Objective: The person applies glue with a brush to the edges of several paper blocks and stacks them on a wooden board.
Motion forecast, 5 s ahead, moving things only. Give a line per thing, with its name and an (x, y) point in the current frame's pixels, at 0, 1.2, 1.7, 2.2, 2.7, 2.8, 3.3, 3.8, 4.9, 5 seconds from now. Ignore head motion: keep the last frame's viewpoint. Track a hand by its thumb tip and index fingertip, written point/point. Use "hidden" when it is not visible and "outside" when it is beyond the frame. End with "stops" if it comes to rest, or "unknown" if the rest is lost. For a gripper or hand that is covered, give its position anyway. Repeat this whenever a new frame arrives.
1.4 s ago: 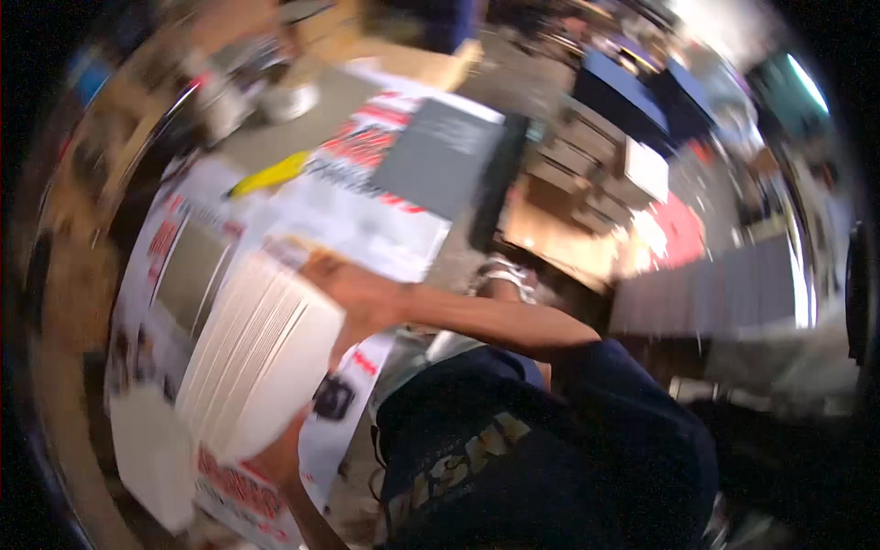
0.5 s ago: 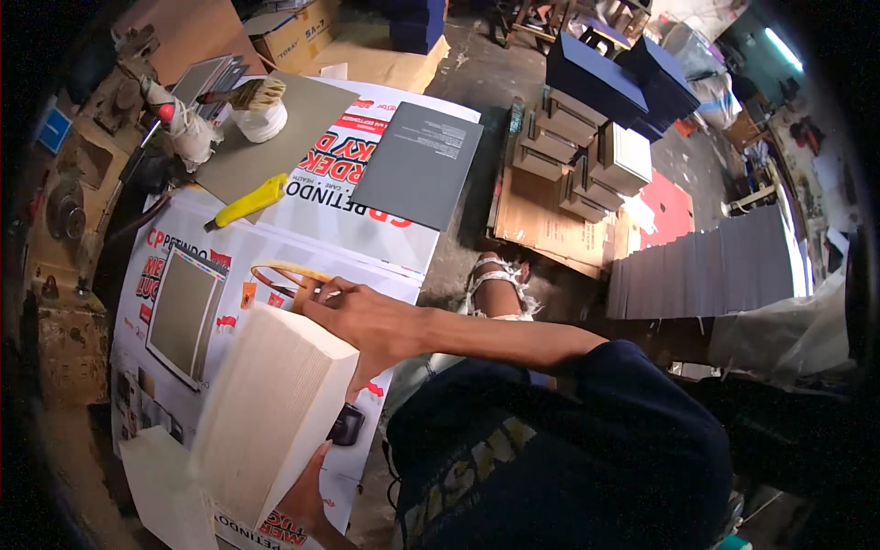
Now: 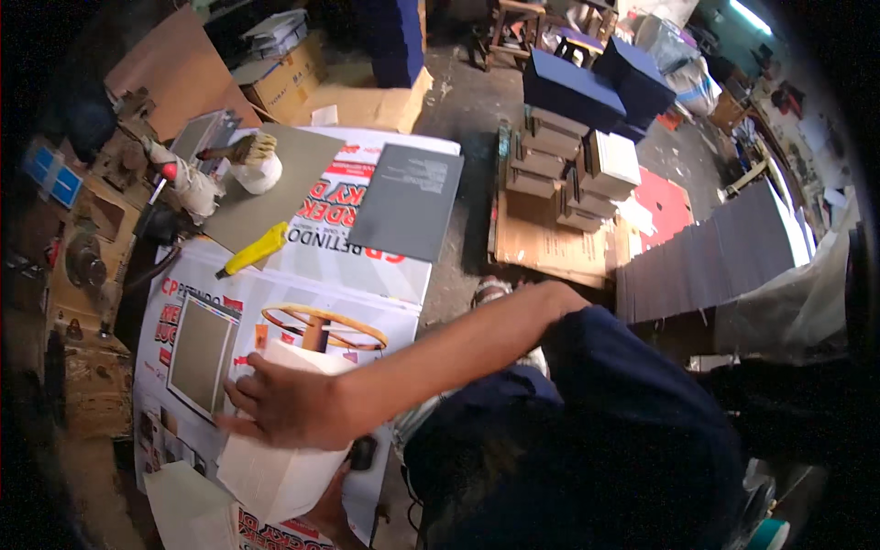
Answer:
thick block of cream paper: (286, 447) (268, 445) (271, 456) (299, 445) (327, 445) (322, 439) (255, 457) (275, 462) (321, 420) (323, 407)
left hand: (327, 468)/(295, 457) (317, 466)/(213, 466) (319, 492)/(230, 473) (334, 488)/(266, 468) (365, 467)/(310, 449) (367, 461)/(314, 447) (322, 465)/(279, 463) (291, 475)/(257, 479) (358, 478)/(285, 454) (322, 516)/(197, 475)
right hand: (323, 436)/(223, 414) (318, 474)/(243, 327) (321, 449)/(262, 365) (343, 444)/(298, 332) (365, 450)/(328, 384) (360, 448)/(328, 382) (334, 465)/(293, 384) (333, 477)/(283, 389) (368, 436)/(329, 371) (373, 437)/(330, 376)

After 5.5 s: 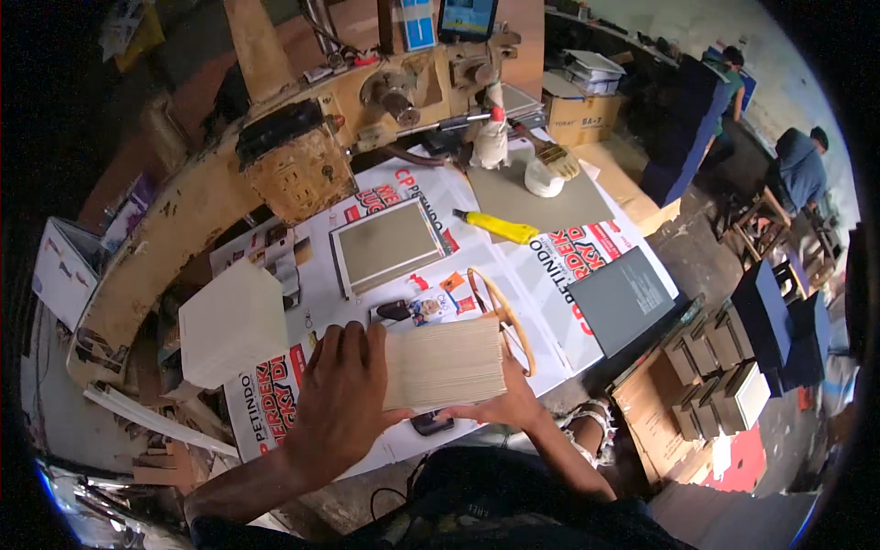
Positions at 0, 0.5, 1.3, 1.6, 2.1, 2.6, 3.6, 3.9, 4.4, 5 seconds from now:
thick block of cream paper: (424, 367) (423, 356) (432, 359) (434, 374) (429, 374) (443, 367) (433, 370) (449, 374) (447, 392) (458, 385)
left hand: (410, 418)/(377, 324) (411, 410)/(387, 369) (422, 418)/(401, 378) (416, 424)/(398, 391) (419, 434)/(396, 394) (413, 408)/(397, 392) (423, 408)/(386, 359) (428, 413)/(391, 368) (438, 435)/(372, 373) (432, 417)/(371, 381)
right hand: (447, 408)/(469, 333) (493, 387)/(510, 308) (479, 399)/(494, 313) (484, 398)/(494, 321) (485, 408)/(489, 350) (500, 372)/(524, 320) (478, 388)/(437, 323) (493, 391)/(488, 313) (495, 399)/(492, 317) (498, 407)/(504, 317)

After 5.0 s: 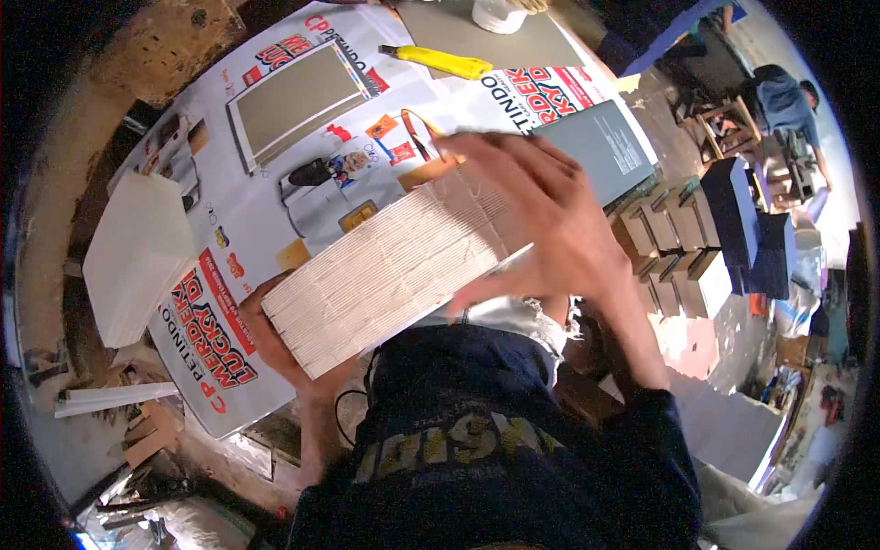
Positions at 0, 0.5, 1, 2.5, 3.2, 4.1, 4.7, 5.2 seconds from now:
thick block of cream paper: (406, 264) (409, 260) (405, 261) (404, 269) (408, 261) (403, 261) (409, 251) (371, 259)
left hand: (376, 312)/(287, 279) (370, 317)/(285, 287) (367, 316)/(281, 287) (356, 307)/(304, 271) (365, 326)/(289, 281) (367, 304)/(267, 278) (357, 305)/(299, 278) (367, 299)/(280, 270)
right hand: (464, 288)/(466, 161) (499, 310)/(536, 253) (487, 309)/(543, 232) (532, 297)/(544, 238) (516, 234)/(524, 221) (496, 268)/(499, 139) (483, 298)/(493, 111) (435, 272)/(362, 191)

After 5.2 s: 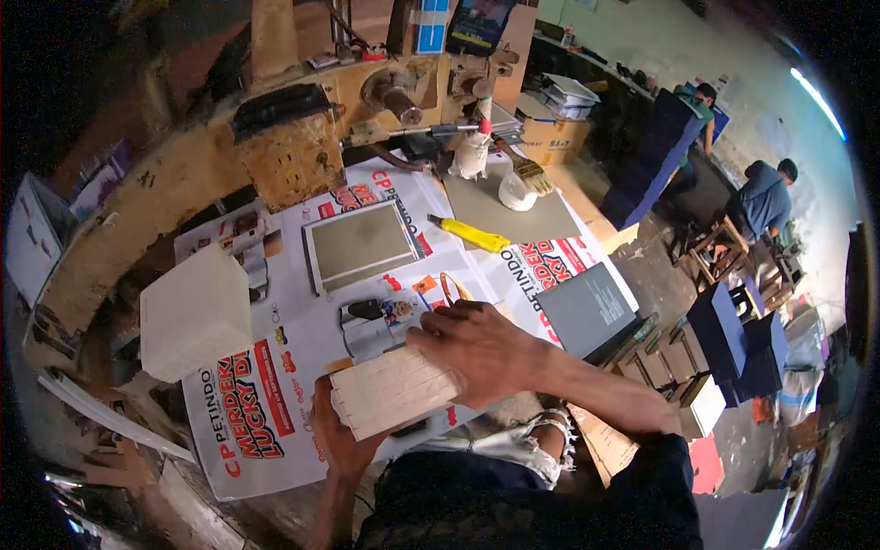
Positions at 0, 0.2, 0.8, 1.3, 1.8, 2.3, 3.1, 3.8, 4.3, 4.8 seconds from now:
thick block of cream paper: (410, 384) (393, 362) (393, 356) (389, 371) (392, 374) (384, 373) (405, 427) (394, 370) (394, 375) (389, 397)
left hand: (400, 414)/(337, 377) (337, 406)/(316, 392) (349, 413)/(355, 394) (356, 424)/(343, 395) (353, 428)/(345, 402) (356, 429)/(343, 401) (351, 468)/(345, 425) (375, 420)/(359, 386) (378, 427)/(357, 391) (358, 434)/(341, 407)
right hand: (456, 399)/(411, 334) (439, 366)/(402, 315) (433, 398)/(410, 382) (527, 32)/(529, 33) (503, 32)/(504, 33) (471, 246)/(476, 252) (458, 469)/(449, 430) (439, 402)/(449, 326) (443, 404)/(451, 331) (440, 407)/(448, 339)

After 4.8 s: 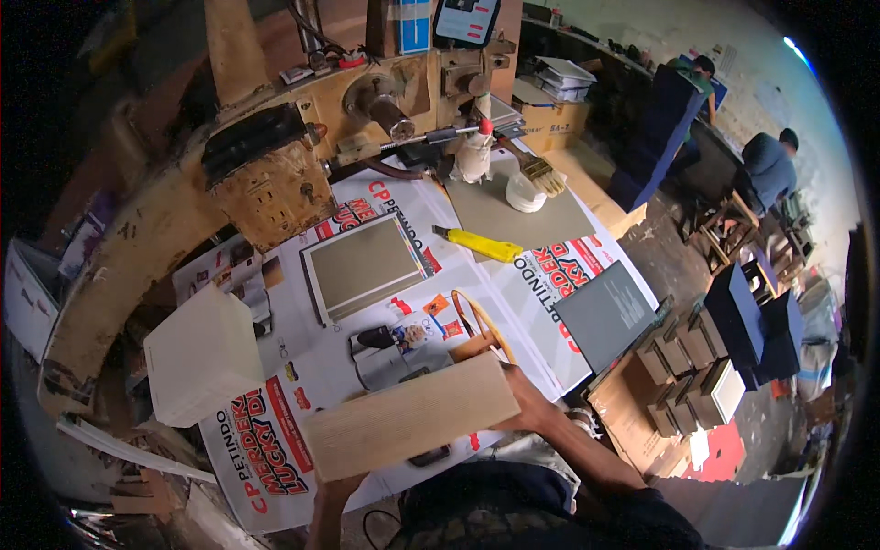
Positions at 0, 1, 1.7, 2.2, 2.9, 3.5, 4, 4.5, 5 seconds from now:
thick block of cream paper: (411, 417) (417, 405) (419, 404) (392, 391) (443, 397) (456, 414) (383, 397) (401, 394) (430, 446)
left hand: (383, 453)/(364, 427) (389, 453)/(377, 433) (383, 452)/(369, 431) (356, 446)/(320, 381) (413, 445)/(352, 389) (399, 456)/(348, 402) (374, 426)/(339, 395) (358, 425)/(343, 417) (371, 486)/(352, 474)
right hand: (464, 425)/(468, 356) (487, 62)/(504, 24) (440, 292)/(424, 243) (445, 437)/(426, 377) (452, 427)/(447, 399) (462, 441)/(455, 416) (457, 427)/(461, 371) (507, 350)/(516, 354) (489, 496)/(476, 464)

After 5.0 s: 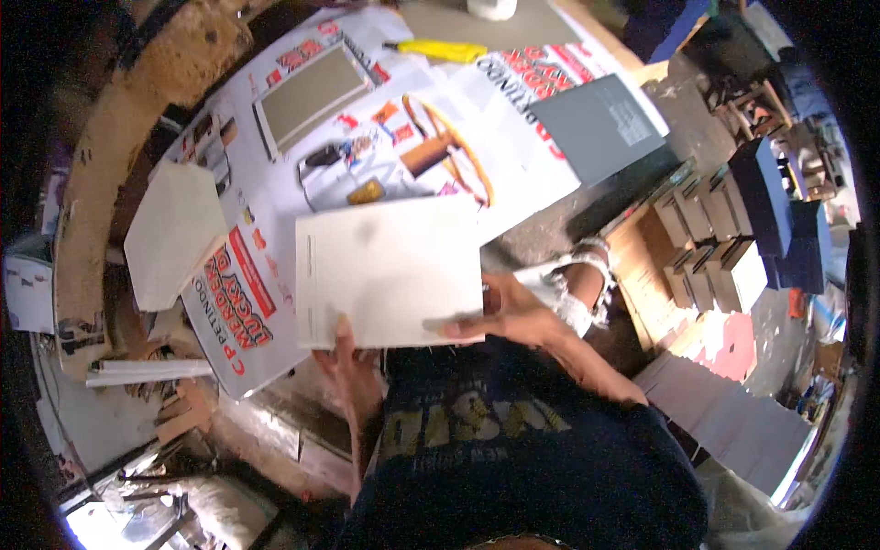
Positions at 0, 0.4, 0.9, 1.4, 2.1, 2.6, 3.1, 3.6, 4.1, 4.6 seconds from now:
thick block of cream paper: (389, 272) (422, 276) (379, 200) (379, 201) (371, 205) (365, 205) (367, 193) (458, 141) (612, 100) (607, 109)
left hand: (330, 325)/(321, 317) (383, 342)/(367, 310) (368, 263)/(340, 222) (351, 255)/(345, 234) (370, 275)/(349, 244) (368, 277)/(348, 250) (367, 268)/(340, 242) (416, 236)/(387, 199) (575, 122)/(555, 134) (586, 128)/(558, 140)
right hand: (449, 331)/(442, 293) (494, 326)/(476, 299) (463, 203)/(445, 125) (457, 204)/(441, 152) (461, 216)/(455, 149) (455, 219)/(448, 150) (448, 227)/(453, 145) (545, 154)/(537, 113) (662, 96)/(647, 105) (649, 100)/(633, 107)

